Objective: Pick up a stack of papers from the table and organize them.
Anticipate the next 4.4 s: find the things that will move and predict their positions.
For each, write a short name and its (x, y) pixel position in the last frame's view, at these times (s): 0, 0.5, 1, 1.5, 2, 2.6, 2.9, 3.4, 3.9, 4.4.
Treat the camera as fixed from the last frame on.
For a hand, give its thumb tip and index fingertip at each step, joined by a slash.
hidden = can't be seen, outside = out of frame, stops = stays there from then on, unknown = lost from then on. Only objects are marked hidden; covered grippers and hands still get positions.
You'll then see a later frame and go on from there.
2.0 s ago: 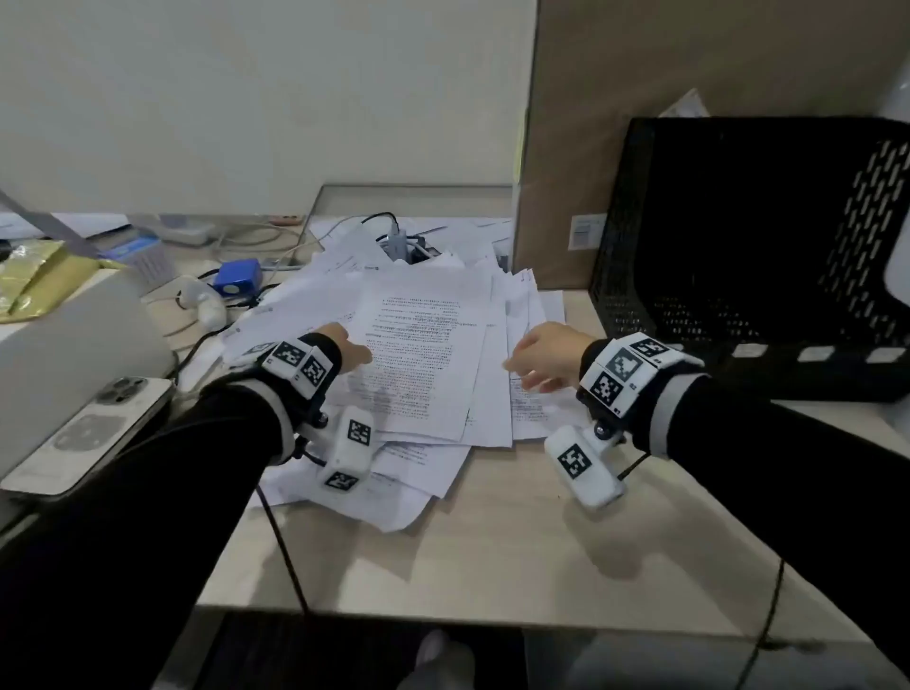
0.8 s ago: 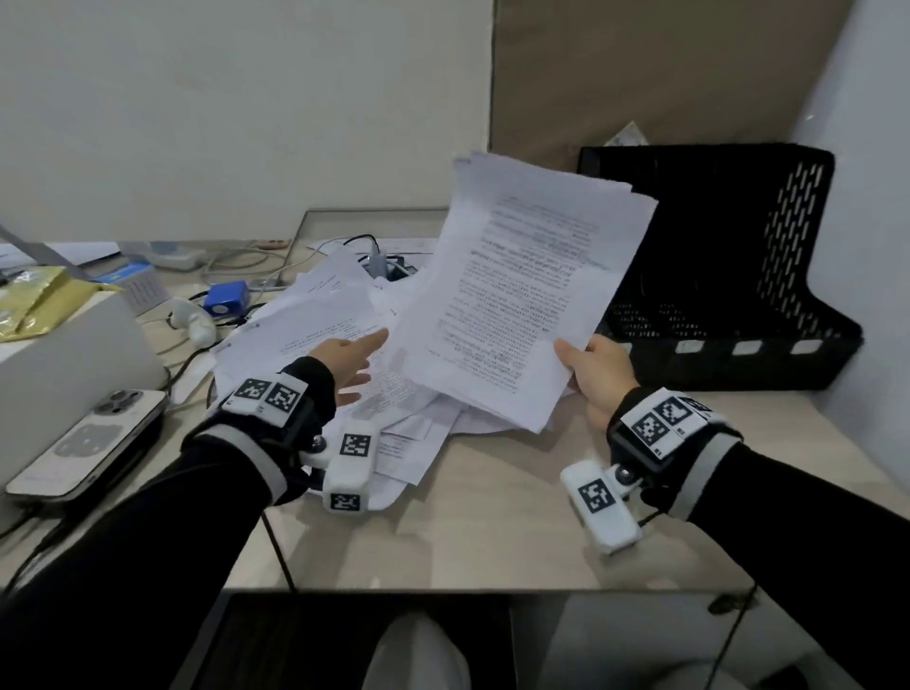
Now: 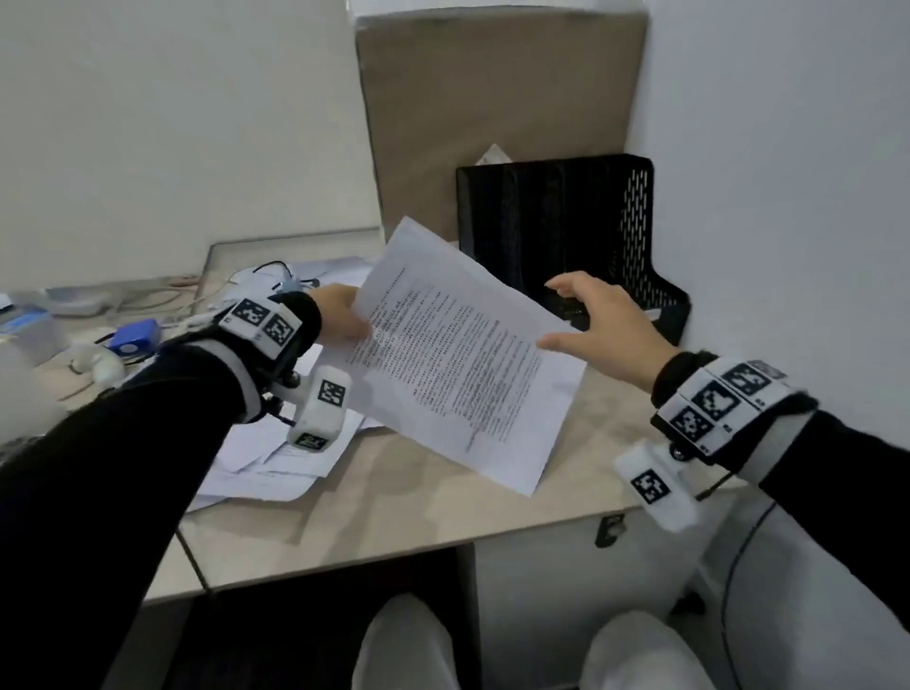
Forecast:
stack of printed white papers: (452, 359) (554, 336) (590, 332) (684, 305) (624, 299) (567, 336) (567, 323) (589, 352) (649, 426) (653, 424)
left hand: (366, 331)/(371, 320) (434, 296)/(406, 291) (509, 372)/(513, 374) (422, 358)/(429, 366) (448, 352)/(455, 351) (503, 380)/(493, 361) (505, 377)/(499, 351) (537, 407)/(532, 392) (591, 476)/(596, 482) (616, 478)/(603, 456)
right hand: (534, 339)/(547, 288) (624, 362)/(619, 365) (664, 379)/(652, 370) (718, 372)/(703, 366) (686, 353)/(671, 351) (636, 391)/(647, 375) (643, 400)/(630, 401) (681, 421)/(663, 424) (767, 470)/(764, 477) (693, 468)/(708, 454)

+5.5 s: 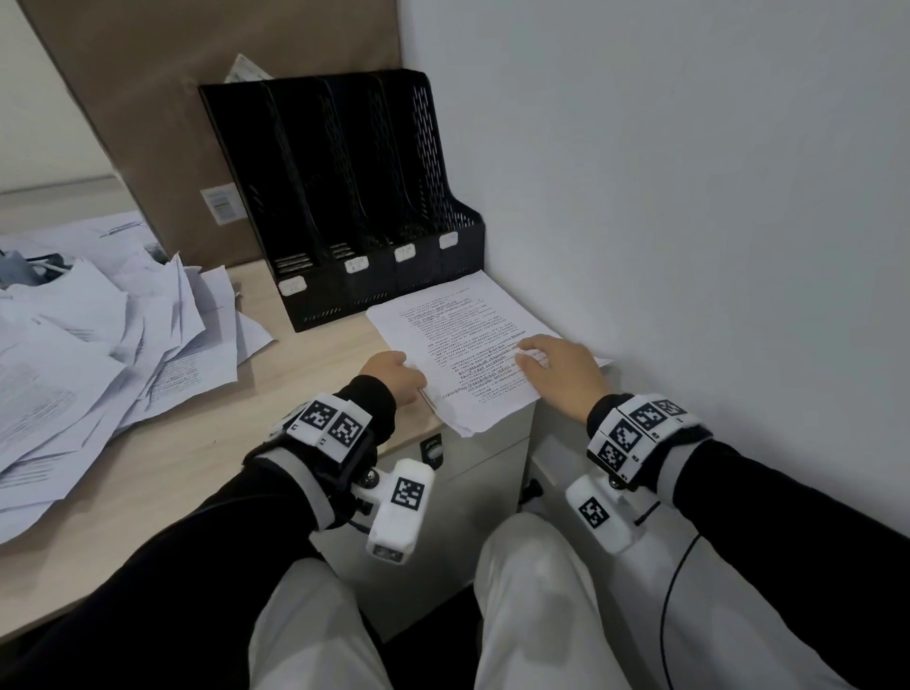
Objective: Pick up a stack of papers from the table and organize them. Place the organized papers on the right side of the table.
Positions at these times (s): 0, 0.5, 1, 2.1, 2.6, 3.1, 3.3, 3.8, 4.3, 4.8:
stack of printed white papers: (472, 344) (443, 310) stops
stack of printed white papers: (36, 381) (36, 381) (36, 381) (26, 389) (97, 361) (19, 360) outside outside outside outside
left hand: (419, 381)/(397, 358) (365, 367)/(372, 346) (34, 414)/(63, 394) outside (20, 343)/outside outside outside outside outside outside
right hand: (519, 351)/(518, 343) (477, 328)/(462, 333) (176, 377)/(174, 379) (209, 337)/(207, 340) (226, 284)/(218, 287) (210, 291)/(217, 284) (216, 336)/(226, 340) (160, 348)/(186, 351) (247, 220)/(228, 235) (282, 227)/(270, 236)

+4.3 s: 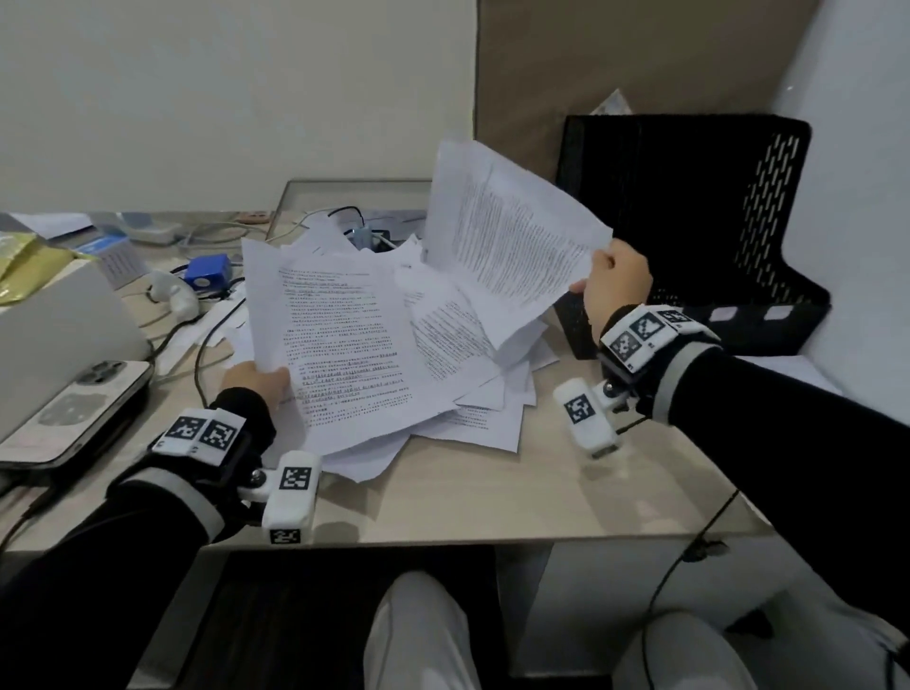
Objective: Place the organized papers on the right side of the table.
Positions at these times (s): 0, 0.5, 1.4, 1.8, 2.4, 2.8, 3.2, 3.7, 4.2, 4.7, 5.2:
stack of printed white papers: (338, 346) (367, 359) (429, 329) (445, 270) (483, 263) (576, 260) (763, 359) (760, 422) (737, 428) (747, 418) (795, 395)
left hand: (284, 371)/(270, 381) (318, 356)/(324, 361) (369, 350)/(357, 342) (384, 310)/(389, 313) (434, 339)/(429, 333) (539, 346)/(535, 333) (703, 449)/(721, 453) (758, 516)/(783, 533) (765, 498)/(733, 474) (783, 498)/(758, 471) (473, 383)/(491, 370)
right hand: (606, 251)/(592, 263) (649, 267)/(632, 273) (513, 289)/(545, 251) (523, 363)/(514, 346) (572, 356)/(562, 354) (701, 375)/(679, 356) outside outside outside outside (608, 391)/(594, 383)

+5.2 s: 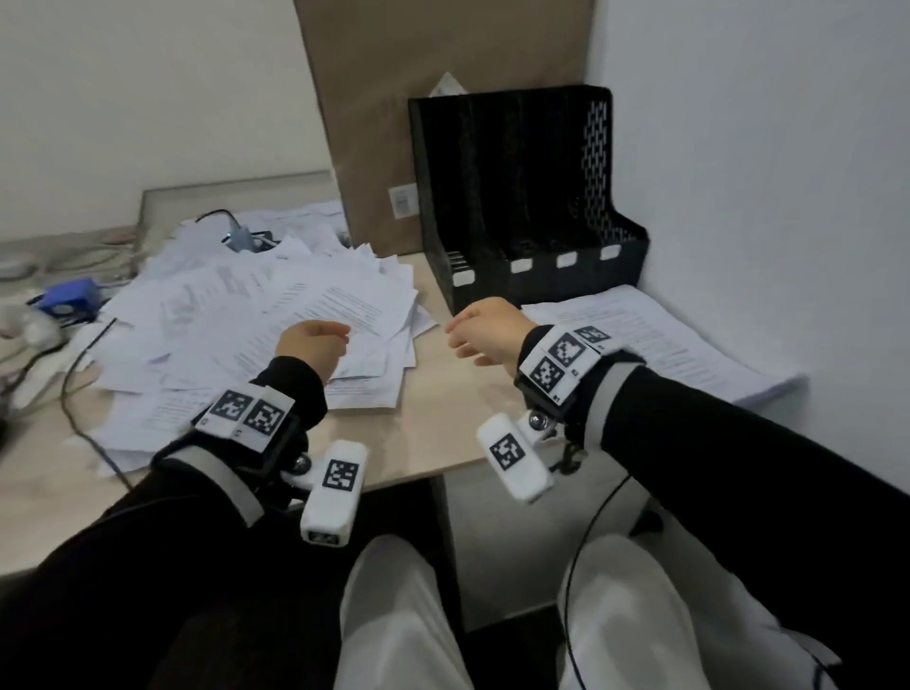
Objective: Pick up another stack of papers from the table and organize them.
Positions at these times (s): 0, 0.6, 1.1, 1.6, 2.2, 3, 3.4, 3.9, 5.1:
stack of printed white papers: (306, 320) (294, 335) (291, 291) (229, 287) (240, 330) (274, 272) (358, 212) (434, 251) (457, 231)
left hand: (338, 350)/(355, 337) (228, 376)/(227, 375) (260, 310)/(266, 328) (231, 346)/(229, 342) (209, 388)/(202, 383) (262, 293)/(274, 296) (356, 280)/(357, 273) (373, 336)/(387, 316) (420, 276)/(416, 291)
right hand: (457, 335)/(447, 331) (380, 304)/(389, 297) (370, 271)/(359, 263) (341, 300)/(347, 308) (344, 279)/(357, 273) (388, 243)/(381, 232) (401, 306)/(395, 305) (484, 274)/(476, 260) (552, 308)/(539, 305)

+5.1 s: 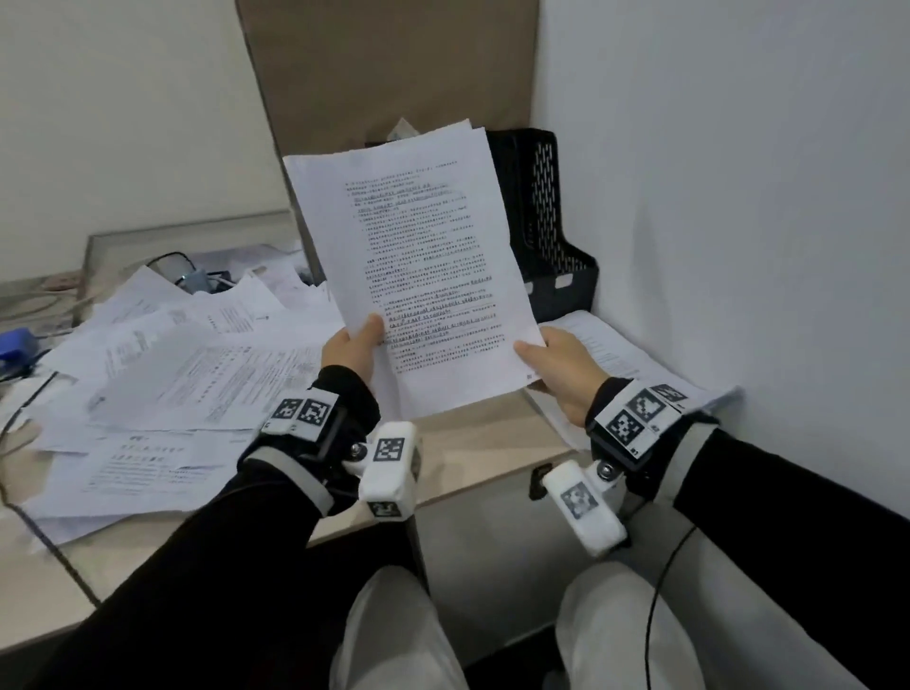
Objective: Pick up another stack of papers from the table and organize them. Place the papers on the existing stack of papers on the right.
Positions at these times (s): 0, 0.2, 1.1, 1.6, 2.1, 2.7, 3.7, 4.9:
stack of printed white papers: (419, 270) (509, 295) (589, 371) (595, 376) (595, 376) (565, 356) stops
stack of printed white papers: (220, 381) (220, 381) (220, 381) (220, 381) (220, 381) (220, 381) (277, 335) (213, 379)
left hand: (385, 315)/(382, 329) (472, 345)/(477, 339) (559, 420)/(551, 411) (577, 419)/(558, 411) (560, 405)/(546, 396) (226, 418)/(250, 399) (150, 360)/(143, 334) (130, 426)/(122, 434)
right hand: (514, 340)/(502, 338) (620, 343)/(609, 345) (697, 373)/(738, 346) (714, 385)/(736, 367) (686, 400)/(679, 387) (373, 380)/(374, 380) (352, 285)/(348, 291) (368, 356)/(382, 359)

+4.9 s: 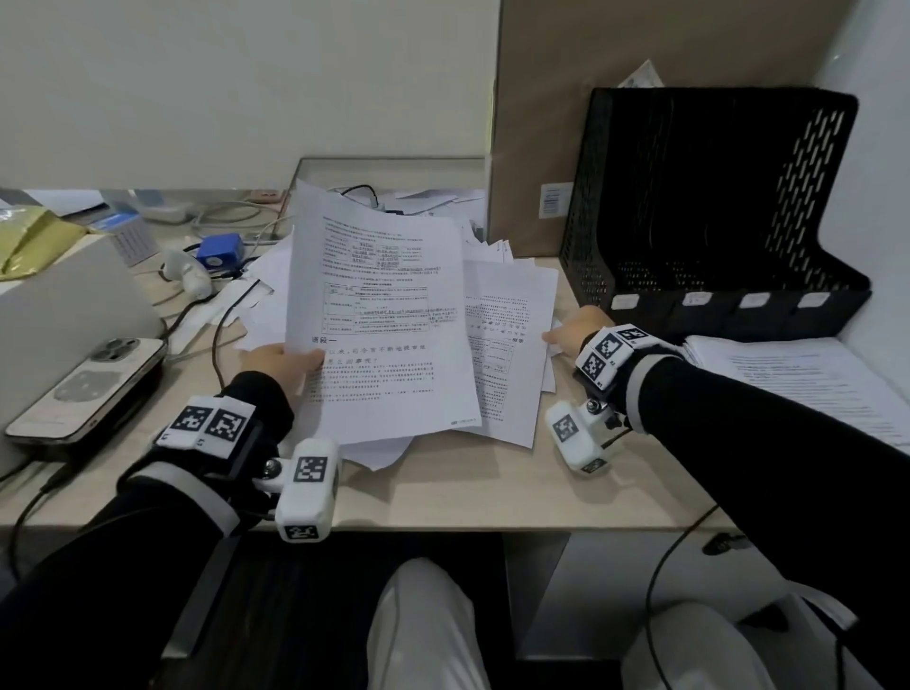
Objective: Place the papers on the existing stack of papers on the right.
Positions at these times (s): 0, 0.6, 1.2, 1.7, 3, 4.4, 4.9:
stack of printed white papers: (384, 320) (397, 324) (348, 285) (488, 253) (469, 274) (295, 270) (402, 259)
printed white paper sheet: hidden hidden hidden hidden hidden (424, 184) (523, 152)
left hand: (324, 353)/(313, 358) (337, 349)/(333, 355) (316, 335)/(306, 343) (430, 295)/(452, 308) (421, 336)/(426, 334) (269, 318)/(262, 320) (377, 299)/(384, 292)
right hand: (545, 335)/(560, 343) (514, 302)/(532, 286) (592, 278)/(598, 286) (561, 303)/(560, 300) (570, 339)/(562, 344) (498, 232)/(491, 230) (539, 247)/(536, 239)

